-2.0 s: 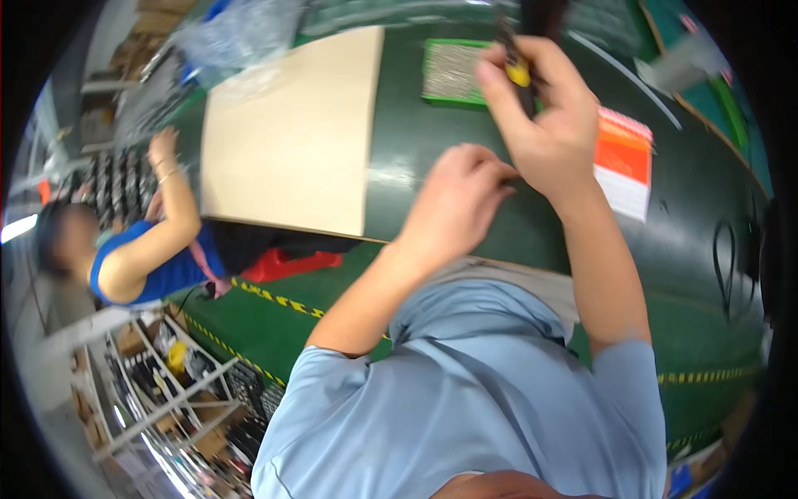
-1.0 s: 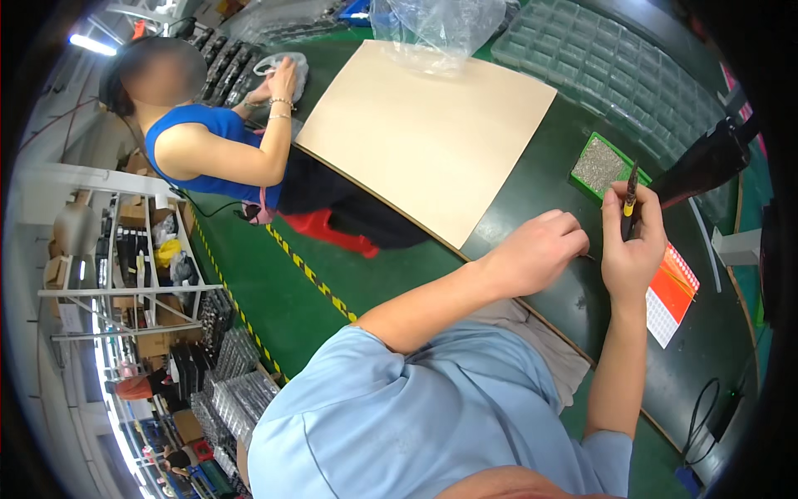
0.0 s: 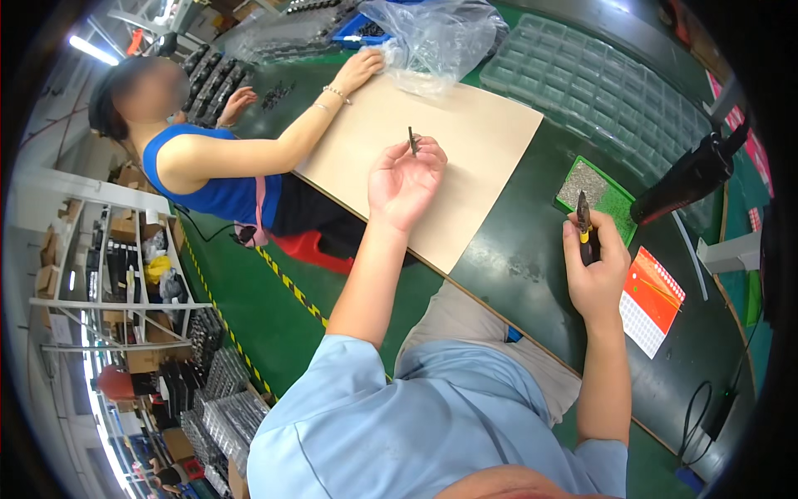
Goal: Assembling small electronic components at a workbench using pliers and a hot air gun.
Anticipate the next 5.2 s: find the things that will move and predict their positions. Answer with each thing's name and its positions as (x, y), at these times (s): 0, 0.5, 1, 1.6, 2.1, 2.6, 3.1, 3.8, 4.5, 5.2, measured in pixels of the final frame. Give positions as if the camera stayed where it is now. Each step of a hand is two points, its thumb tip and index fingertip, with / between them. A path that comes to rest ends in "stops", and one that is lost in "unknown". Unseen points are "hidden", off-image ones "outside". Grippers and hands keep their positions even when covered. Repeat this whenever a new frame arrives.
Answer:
cutting pliers with black and yellow handles: (583, 228) (586, 231) (586, 236) (572, 233) (571, 248) (580, 250) (574, 244) (533, 219) (542, 229) (536, 230)
left hand: (402, 143)/(408, 139) (395, 127)/(403, 127) outside/(348, 0) (358, 65)/(362, 65) (381, 55)/(381, 50) (329, 19)/(325, 12) (369, 69)/(361, 69) (512, 147)/(514, 127) stops
right hand: (570, 226)/(580, 221) (570, 227)/(578, 219) (574, 235)/(585, 225) (559, 234)/(567, 223) (558, 245)/(568, 234) (566, 244)/(574, 234) (558, 241)/(570, 229) (527, 233)/(543, 232) (542, 247)/(553, 235) (543, 246)/(553, 236)

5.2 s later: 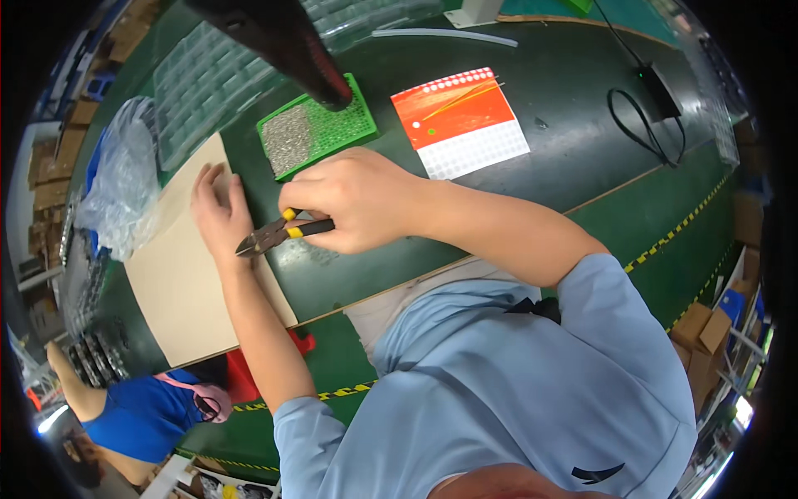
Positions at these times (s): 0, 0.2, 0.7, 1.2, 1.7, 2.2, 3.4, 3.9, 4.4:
cutting pliers with black and yellow handles: (286, 230) (281, 223) (285, 208) (524, 23) (568, 2) (569, 22) (549, 3) (562, 11) (572, 22)
right hand: (309, 227)/(301, 214) (309, 226)/(300, 210) (306, 213)/(293, 194) (490, 27)/(485, 23) outside (541, 17)/(535, 17) (563, 13)/(547, 24) (557, 13)/(548, 31) (562, 22)/(559, 31)

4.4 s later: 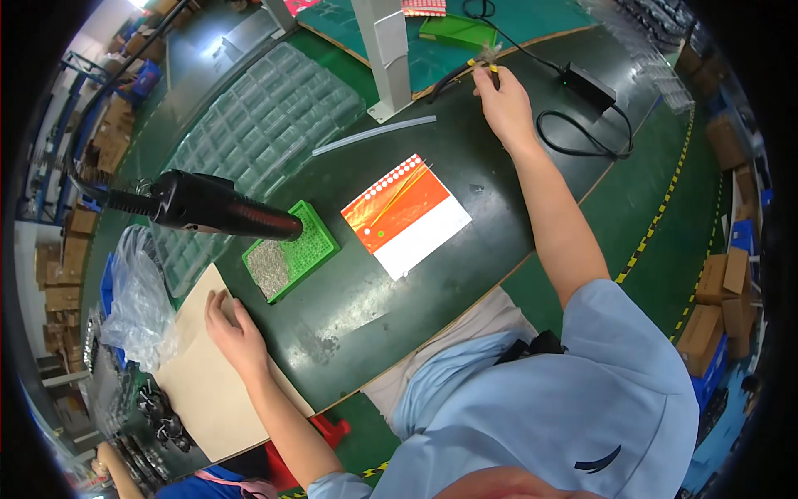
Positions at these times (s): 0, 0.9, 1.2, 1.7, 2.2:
cutting pliers with black and yellow handles: (483, 66) (484, 79) stops
right hand: (474, 71)/(476, 79) (389, 46)/(416, 15) (378, 29)/(407, 9) (381, 30)/(403, 13) (389, 29)/(408, 10)

